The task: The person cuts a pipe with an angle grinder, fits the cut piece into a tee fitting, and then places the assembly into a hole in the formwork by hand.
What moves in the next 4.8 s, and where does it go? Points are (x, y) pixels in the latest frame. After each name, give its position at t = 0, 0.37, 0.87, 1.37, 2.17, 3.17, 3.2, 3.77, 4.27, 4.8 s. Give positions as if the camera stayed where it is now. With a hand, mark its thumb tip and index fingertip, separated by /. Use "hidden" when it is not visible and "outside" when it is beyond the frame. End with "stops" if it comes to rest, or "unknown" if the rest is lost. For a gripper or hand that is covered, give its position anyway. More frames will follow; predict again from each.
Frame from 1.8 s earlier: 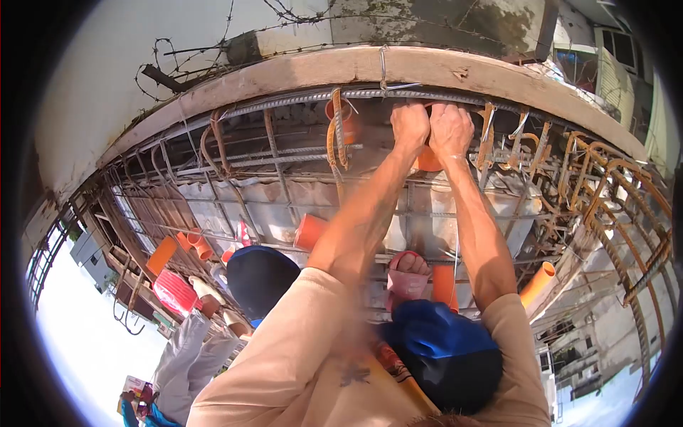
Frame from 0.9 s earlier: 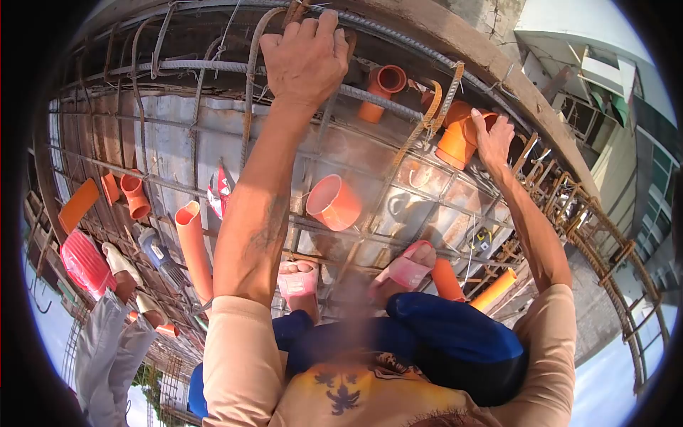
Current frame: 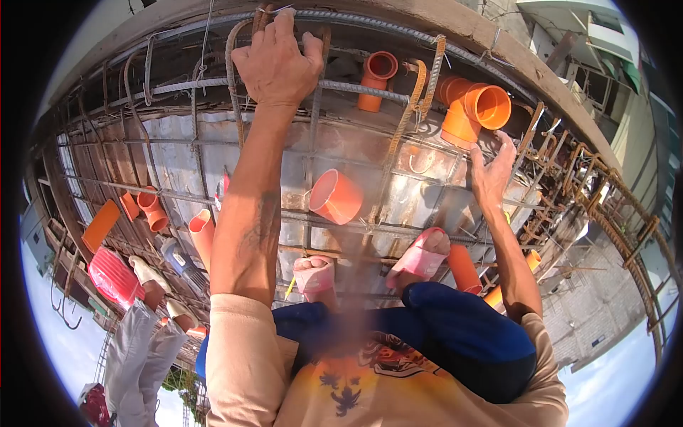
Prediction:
left hand: (310, 37)/(290, 13) (306, 40)/(288, 3) (318, 30)/outside outside (354, 2)/outside (345, 10)/outside (345, 10)/outside (337, 22)/outside (331, 30)/outside (253, 6)/outside
right hand: (474, 145)/(500, 130) (509, 50)/(537, 38) (475, 22)/(488, 16) (475, 23)/(489, 20) (476, 23)/(491, 21) (477, 24)/(493, 22) stops

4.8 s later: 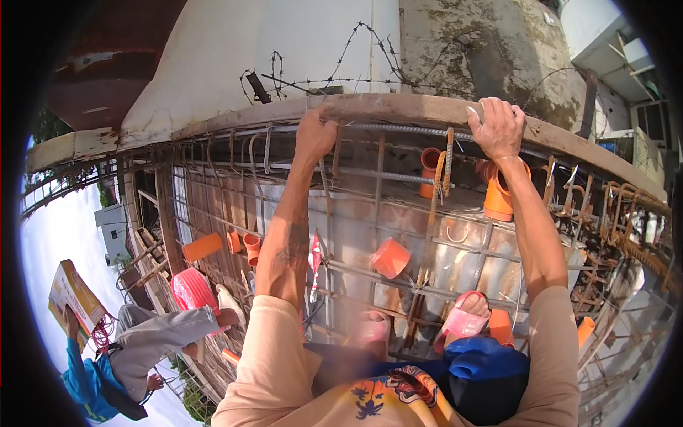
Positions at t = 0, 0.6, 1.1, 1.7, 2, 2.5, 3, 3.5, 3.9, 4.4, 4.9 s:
left hand: (330, 123)/(329, 106) (328, 124)/(332, 103) (326, 122)/(325, 108) (333, 114)/(329, 103) (315, 114)/(312, 97) (297, 121)/(294, 107) (292, 113)/(295, 103) (296, 119)/(293, 106) (297, 120)/(294, 107) (281, 112)/(287, 91) (290, 117)/(287, 110)

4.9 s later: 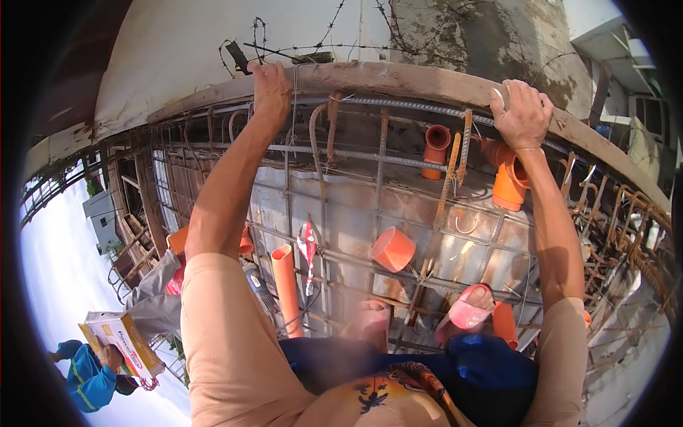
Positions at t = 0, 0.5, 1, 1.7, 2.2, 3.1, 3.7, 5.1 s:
left hand: (275, 91)/(271, 82) (339, 113)/(310, 91) (340, 118)/(304, 96) (339, 120)/(307, 94) (337, 123)/(309, 95) (343, 121)/(311, 96) (340, 117)/(307, 97) (336, 120)/(299, 92)
right hand: (493, 90)/(506, 82) (494, 92)/(507, 84) (540, 126)/(555, 110) (548, 184)/(563, 168) (544, 180)/(553, 167) (536, 182)/(554, 173) (551, 182)/(558, 176) (543, 176)/(558, 169)

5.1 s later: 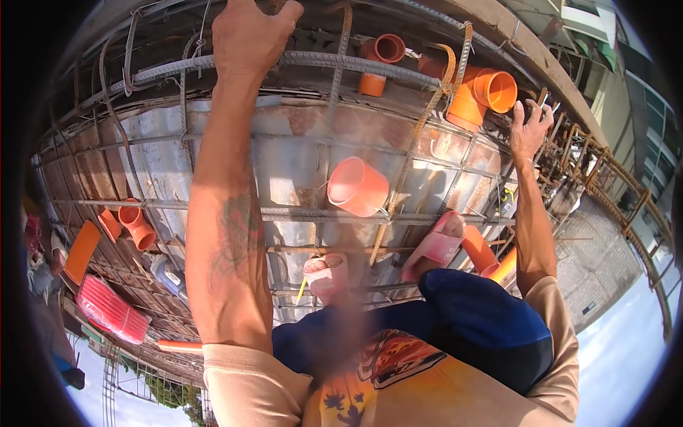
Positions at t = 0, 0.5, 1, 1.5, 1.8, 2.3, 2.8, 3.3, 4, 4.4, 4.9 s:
left hand: (290, 2)/outside (286, 4)/outside (296, 0)/outside outside outside outside (507, 123)/(488, 90) (447, 100)/(433, 93) (461, 105)/(434, 75) (463, 123)/(441, 72) (465, 126)/(453, 72)
right hand: (516, 103)/(528, 99) (469, 189)/(491, 169) (464, 231)/(472, 211) (475, 129)/(495, 117) (463, 127)/(465, 110) (470, 128)/(467, 109) (486, 119)/(477, 116) (483, 117)/(475, 120) (483, 122)/(478, 122) (471, 127)/(467, 108) (473, 130)/(471, 104)

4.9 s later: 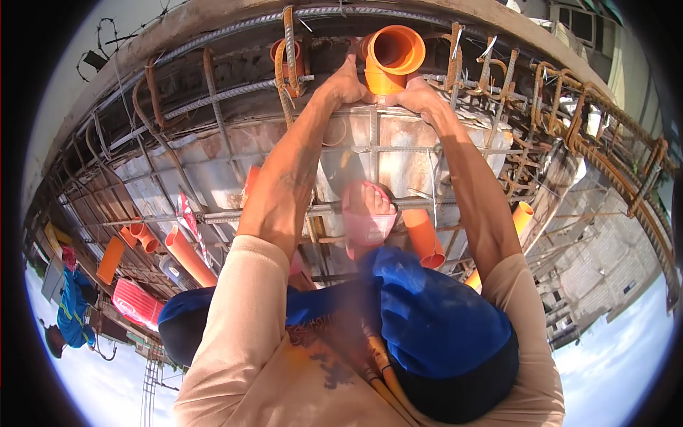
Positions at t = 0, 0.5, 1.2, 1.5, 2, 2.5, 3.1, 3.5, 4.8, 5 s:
left hand: (378, 102)/(358, 47) (376, 98)/(354, 49) (372, 96)/(353, 54) (375, 96)/(354, 52) (382, 94)/(359, 57) (391, 100)/(377, 65) (391, 104)/(382, 68) (386, 100)/(381, 73) (386, 96)/(392, 75) (385, 99)/(370, 63)
right hand: (383, 103)/(387, 74) (381, 99)/(383, 79) (377, 105)/(382, 79) (383, 102)/(385, 82) (473, 116)/(466, 112) (433, 107)/(441, 106) (395, 105)/(405, 80) (394, 105)/(393, 76) (393, 106)/(393, 67) (393, 103)/(394, 68)

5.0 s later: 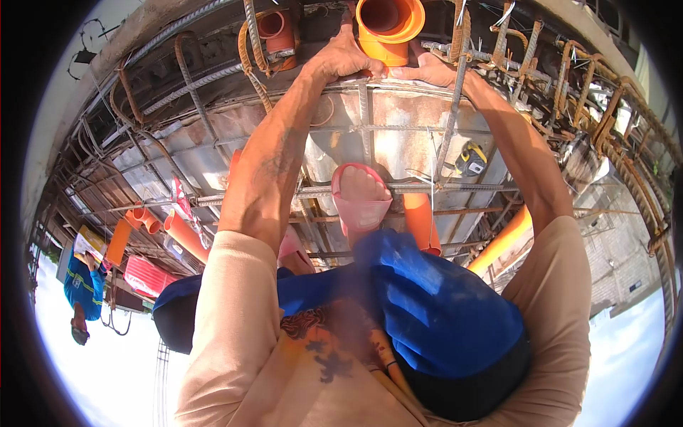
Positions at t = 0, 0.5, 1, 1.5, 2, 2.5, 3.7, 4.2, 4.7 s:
orange PVC tee fitting assembly: (386, 28) (387, 31) (386, 29) (387, 30) (387, 26) (387, 26) (338, 42) (366, 27) (372, 27)
left hand: (381, 71)/(365, 30) (356, 47)/(352, 43) (352, 47)/(353, 50) (372, 62)/(344, 35) (384, 75)/(369, 29) (379, 73)/(358, 27) (267, 153)/(252, 115) (246, 189)/(224, 165) (239, 198)/(212, 174)
right hand: (390, 75)/(395, 34) (396, 76)/(405, 44) (392, 74)/(396, 50) (385, 75)/(400, 38) (386, 75)/(389, 63) (384, 79)/(393, 45) (457, 81)/(457, 80) (354, 74)/(406, 65) (350, 78)/(398, 58)

